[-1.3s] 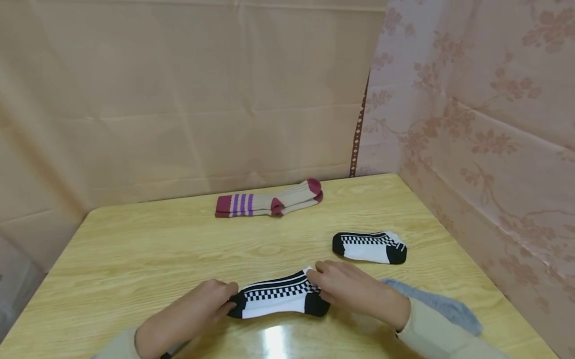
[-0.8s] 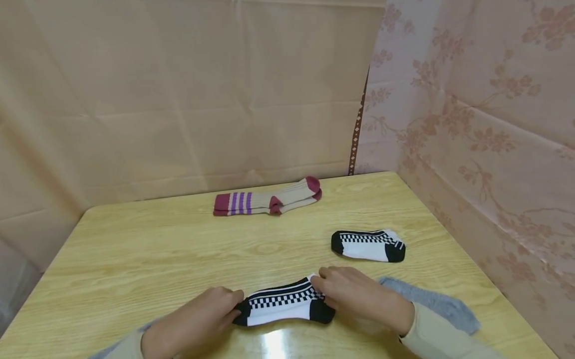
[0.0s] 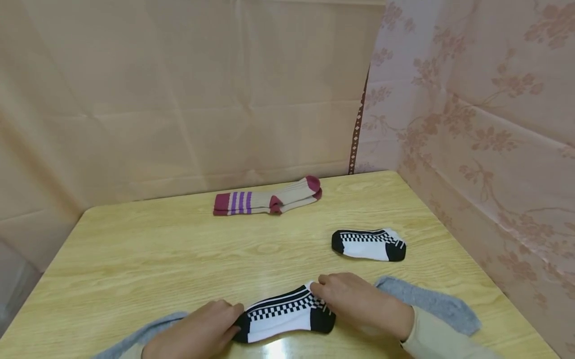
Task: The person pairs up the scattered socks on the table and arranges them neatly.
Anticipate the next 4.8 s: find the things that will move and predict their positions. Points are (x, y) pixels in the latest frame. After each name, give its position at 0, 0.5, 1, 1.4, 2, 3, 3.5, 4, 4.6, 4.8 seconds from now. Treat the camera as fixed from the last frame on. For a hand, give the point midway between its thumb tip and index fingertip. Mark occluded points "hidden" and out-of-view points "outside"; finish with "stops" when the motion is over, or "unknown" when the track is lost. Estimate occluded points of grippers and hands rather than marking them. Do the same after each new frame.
left hand: (243, 330) (244, 314) (252, 293) (261, 283) (282, 263) (327, 236) (340, 233) (338, 240) stops
right hand: (324, 299) (331, 287) (342, 273) (356, 269) (373, 260) (402, 235) (398, 228) (392, 236) (394, 240) (394, 240)

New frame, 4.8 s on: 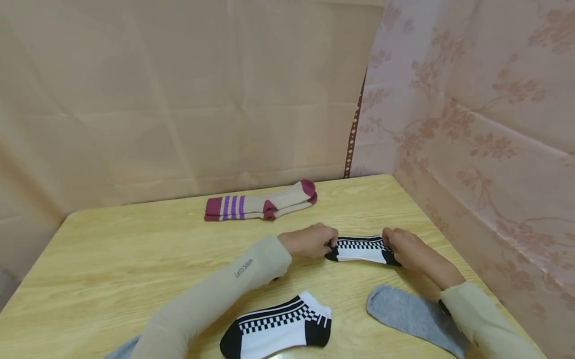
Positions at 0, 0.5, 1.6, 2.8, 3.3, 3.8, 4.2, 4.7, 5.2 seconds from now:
black and white checkered ankle sock: (361, 249) (360, 249) (350, 246) (330, 252) (321, 261) (310, 274) (300, 282) (289, 295) (280, 308)
left hand: (332, 249) (330, 246) (317, 243) (294, 252) (285, 259) (272, 276) (261, 286) (250, 300) (240, 315)
right hand: (391, 247) (393, 244) (386, 241) (368, 244) (363, 252) (353, 263) (343, 269) (333, 279) (327, 289)

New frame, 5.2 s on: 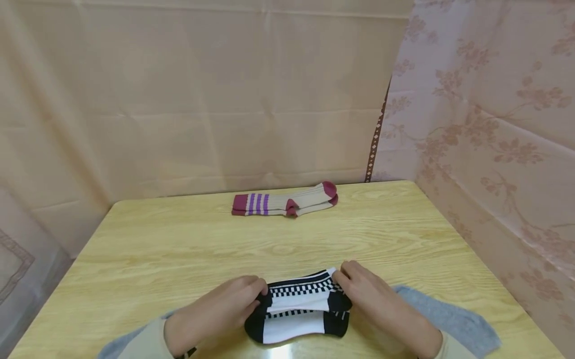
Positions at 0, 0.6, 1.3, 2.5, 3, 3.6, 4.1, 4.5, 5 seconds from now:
black and white checkered ankle sock: (302, 294) (296, 313) (299, 318) (299, 314) (299, 311) (298, 300) (297, 285) (296, 275) (295, 263)
left hand: (264, 300) (262, 325) (274, 327) (282, 353) (283, 341) (284, 329) (283, 309) (284, 294) (284, 278)
right hand: (345, 283) (332, 302) (331, 312) (316, 346) (316, 336) (321, 319) (319, 300) (318, 289) (316, 276)

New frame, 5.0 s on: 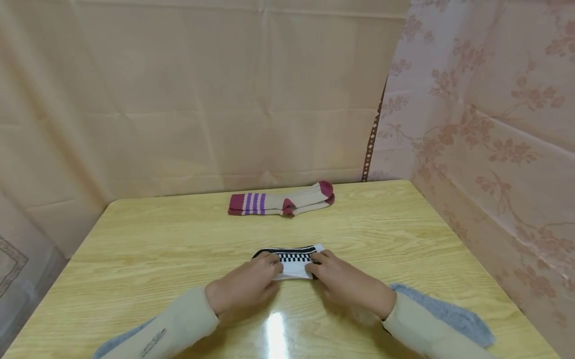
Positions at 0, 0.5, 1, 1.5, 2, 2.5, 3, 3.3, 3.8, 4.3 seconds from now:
black and white checkered ankle sock: (292, 262) (292, 250) (291, 239) (290, 232) (289, 226) stops
left hand: (281, 277) (282, 263) (281, 252) (280, 244) (278, 237) (272, 233) (254, 237) (242, 245) (215, 274) (193, 304)
right hand: (312, 275) (309, 262) (308, 251) (305, 241) (303, 236) (299, 236) (282, 244) (269, 254) (248, 271) (233, 289)

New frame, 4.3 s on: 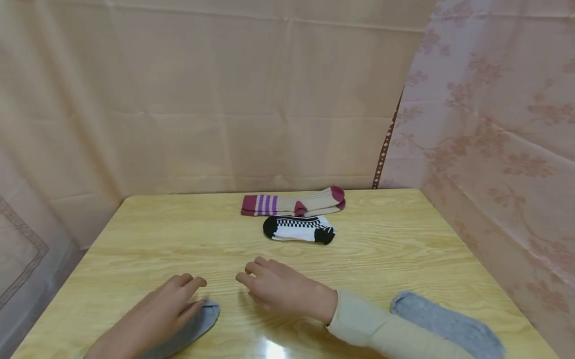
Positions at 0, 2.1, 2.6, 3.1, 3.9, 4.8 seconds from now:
gray ankle sock: (187, 331) (163, 335) (176, 331) (190, 327) (224, 310) (250, 306)
right hand: (246, 286) (220, 314) (234, 300) (248, 303) (277, 291) (302, 290)

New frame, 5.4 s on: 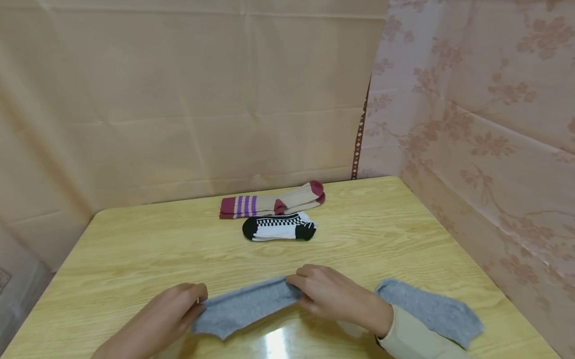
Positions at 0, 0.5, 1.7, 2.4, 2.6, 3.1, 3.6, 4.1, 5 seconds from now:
gray ankle sock: (244, 307) (252, 305) (278, 301) (287, 308) (289, 311) (290, 313) stops
left hand: (208, 309) (215, 306) (244, 303) (255, 304) (259, 307) (263, 308) (271, 297) (278, 287) (310, 288)
right hand: (296, 289) (302, 288) (327, 285) (332, 294) (333, 299) (333, 297) (348, 288) (377, 287) (417, 296)

